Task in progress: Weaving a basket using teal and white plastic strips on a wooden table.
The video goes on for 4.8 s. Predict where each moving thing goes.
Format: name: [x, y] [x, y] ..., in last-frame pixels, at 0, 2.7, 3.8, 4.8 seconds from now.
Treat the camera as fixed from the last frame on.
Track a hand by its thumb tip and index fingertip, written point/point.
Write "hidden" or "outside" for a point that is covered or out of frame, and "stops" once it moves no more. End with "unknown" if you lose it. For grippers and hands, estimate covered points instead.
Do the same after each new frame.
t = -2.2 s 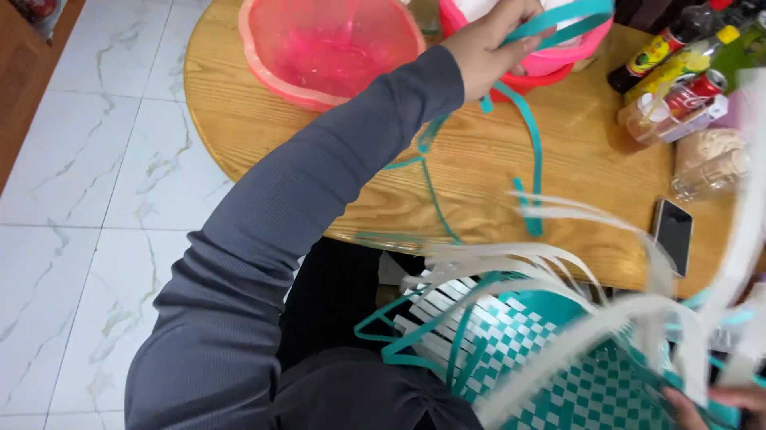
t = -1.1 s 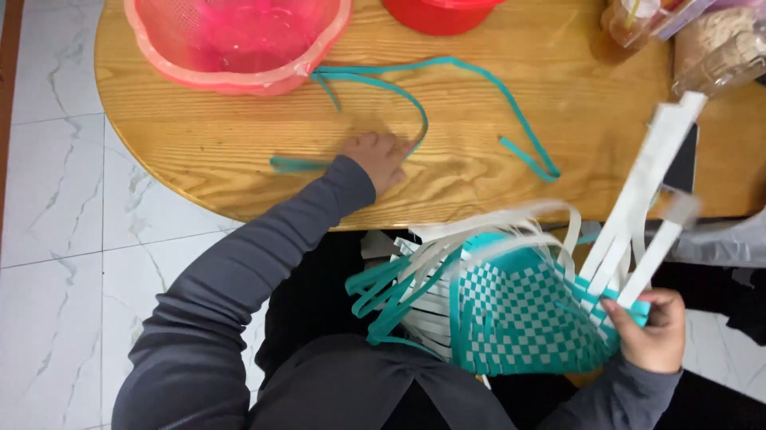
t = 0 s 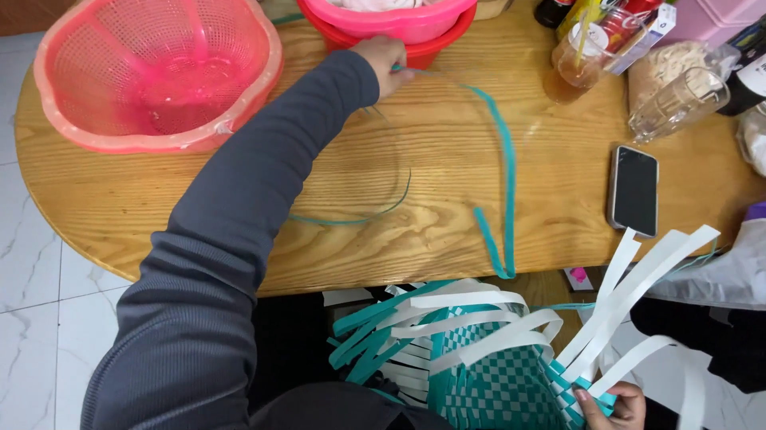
teal and white woven basket: [497, 376] [508, 377] [513, 368] [537, 305]
long teal plastic strip: [499, 125] [507, 147] [515, 161] [526, 171]
long teal plastic strip: [405, 193] [388, 211] [392, 217] [363, 180]
left hand: [418, 72]/[395, 65] [368, 132]/[362, 135] [360, 131]/[358, 124] [354, 114]/[356, 112]
right hand: [576, 390]/[603, 389] [645, 403]/[658, 398] [540, 336]/[588, 308] [420, 159]/[417, 128]

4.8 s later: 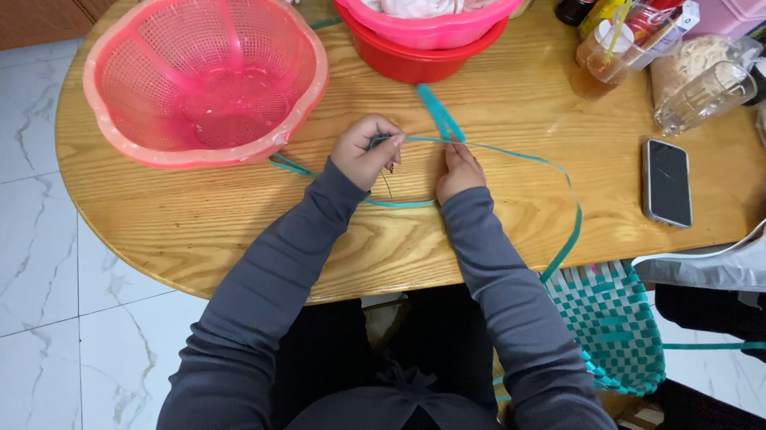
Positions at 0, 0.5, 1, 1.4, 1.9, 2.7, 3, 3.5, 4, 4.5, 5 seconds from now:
long teal plastic strip: [569, 185] [562, 203] [586, 185] [581, 184] [588, 186] [577, 181] [583, 176] [600, 175] [593, 181] [571, 159] [599, 160]
long teal plastic strip: [413, 204] [402, 216] [402, 216] [402, 216] [402, 216] [402, 216] [406, 215] [409, 214] [374, 226] stops
left hand: [401, 139]/[404, 136] [416, 153]/[417, 152] [396, 132]/[397, 131] [407, 147]/[408, 145] [418, 160]/[417, 153] [419, 147]/[416, 151] [407, 133]/[403, 152] [369, 102]/[371, 119] [399, 129]/[400, 99] [435, 166]/[442, 169] [428, 158]/[433, 162]
right hand: [451, 174]/[447, 142] [418, 184]/[435, 146] [457, 152]/[450, 141] [470, 145]/[455, 135] [493, 142]/[471, 127] [468, 151]/[442, 131] [485, 143]/[459, 140] [519, 142]/[497, 139] [514, 141]/[490, 137] [481, 141]/[465, 143] [487, 142]/[478, 140]

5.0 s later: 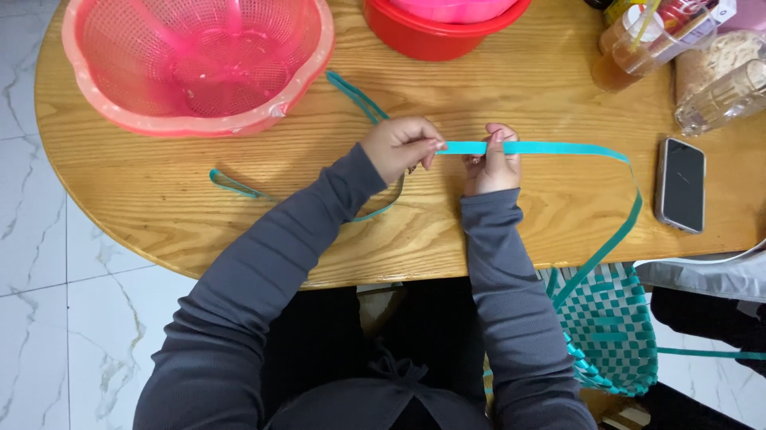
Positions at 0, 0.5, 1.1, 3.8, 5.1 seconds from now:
long teal plastic strip: [622, 159] [580, 138] [547, 62] outside [558, 240]
left hand: [439, 145]/[445, 150] [450, 177]/[451, 179] [372, 75]/[377, 78] [406, 136]/[405, 91] [408, 131]/[398, 129]
right hand: [502, 132]/[493, 129] [504, 139]/[495, 120] [456, 156]/[454, 139] outside [753, 391]/[739, 375]

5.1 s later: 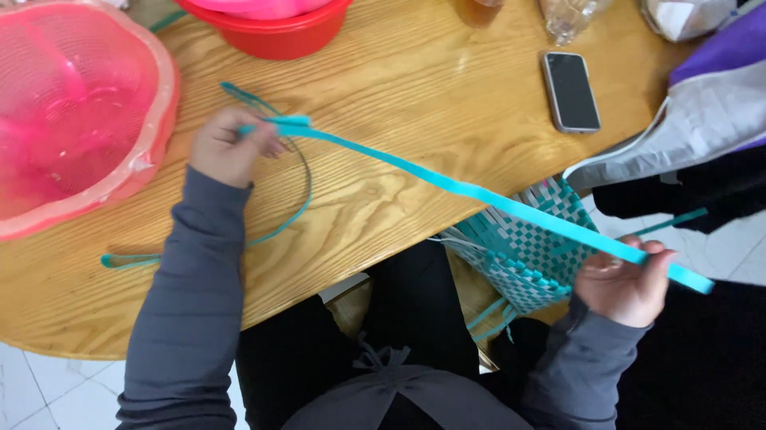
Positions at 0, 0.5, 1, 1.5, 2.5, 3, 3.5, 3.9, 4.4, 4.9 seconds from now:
teal and white woven basket: [527, 245] [527, 245] [527, 245] [527, 245] [559, 301] [603, 251] [609, 356] [358, 281] [341, 345] [303, 329]
long teal plastic strip: [455, 186] [354, 240] [344, 263] [331, 280] [298, 234] [311, 234] [109, 380] outside outside outside
left hand: [278, 134]/[266, 136] [443, 347]/[451, 265] [468, 369]/[485, 314] [479, 368]/[499, 307] [486, 325]/[491, 311] [526, 329]/[514, 323] [426, 377]/[439, 394] outside outside outside
right hand: [663, 255]/[647, 247] [527, 337]/[496, 346] [450, 352]/[442, 339] [588, 211]/[596, 200] [617, 300]/[621, 291] unknown

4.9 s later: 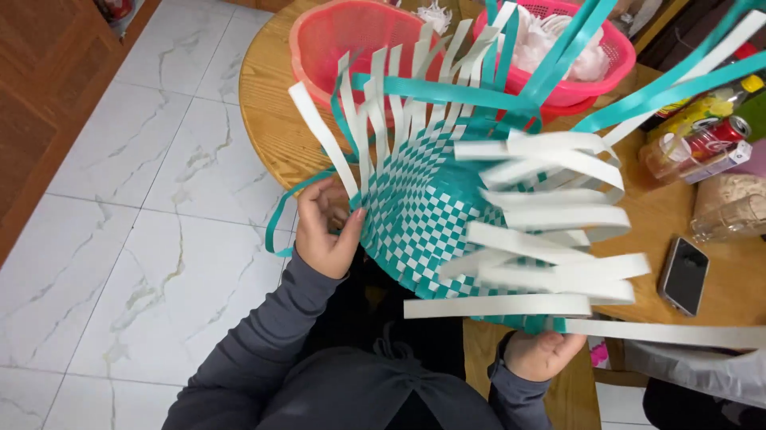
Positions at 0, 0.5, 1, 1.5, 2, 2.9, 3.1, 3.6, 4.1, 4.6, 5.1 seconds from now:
teal and white woven basket: [452, 221] [461, 209] [467, 214] [457, 227] [451, 222] [443, 220] [445, 220] [453, 226] [449, 216] [450, 217] [456, 218]
long teal plastic strip: [276, 215] [287, 211] [250, 203] [267, 263] [266, 264] [269, 266] [269, 266] [269, 269] [258, 269] [267, 282] [269, 279]
left hand: [360, 215]/[335, 186] [378, 229]/[358, 213] [368, 227]/[358, 207] [355, 229]/[343, 206] [354, 232]/[342, 208] [355, 233]/[347, 210] [356, 234]/[345, 210] [359, 237]/[344, 209] [355, 241]/[342, 215] [364, 239]/[341, 193] [363, 239]/[353, 205]
right hand: [558, 330]/[588, 305] [562, 320]/[591, 306] [450, 259]/[448, 237] [472, 154]/[486, 119] [480, 183]/[511, 155] [496, 162]/[496, 135] [490, 171]/[481, 163] [469, 194]/[471, 193] [370, 247]/[368, 236] [554, 346]/[577, 353] [425, 208]/[409, 202]

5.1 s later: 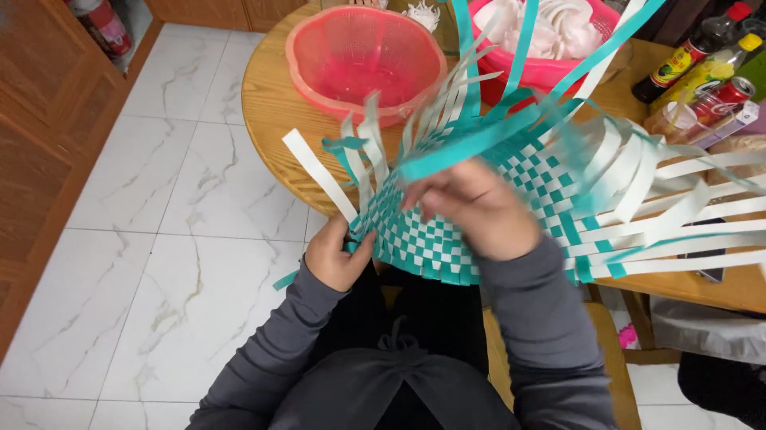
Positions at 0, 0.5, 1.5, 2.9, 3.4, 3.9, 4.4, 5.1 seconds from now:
teal and white woven basket: [461, 203] [460, 207] [455, 203] [449, 295] [425, 304] [399, 295] [393, 296] [387, 293]
long teal plastic strip: [285, 281] [289, 284] [292, 273] [338, 269] [319, 277] [309, 251] [292, 283] [310, 223]
left hand: [372, 234]/[359, 201] [371, 239]/[362, 223] [360, 234]/[315, 198] [358, 259]/[346, 218] [342, 268]/[332, 230] [325, 251]/[313, 226] [295, 233]/[287, 222] [318, 219]/[320, 207]
right hand: [429, 192]/[413, 189] [576, 144]/[552, 170] [562, 262]/[614, 273] [548, 306]/[571, 272] [460, 288]/[454, 253] [339, 241]/[344, 230] [336, 239]/[335, 228] [332, 249]/[339, 244]

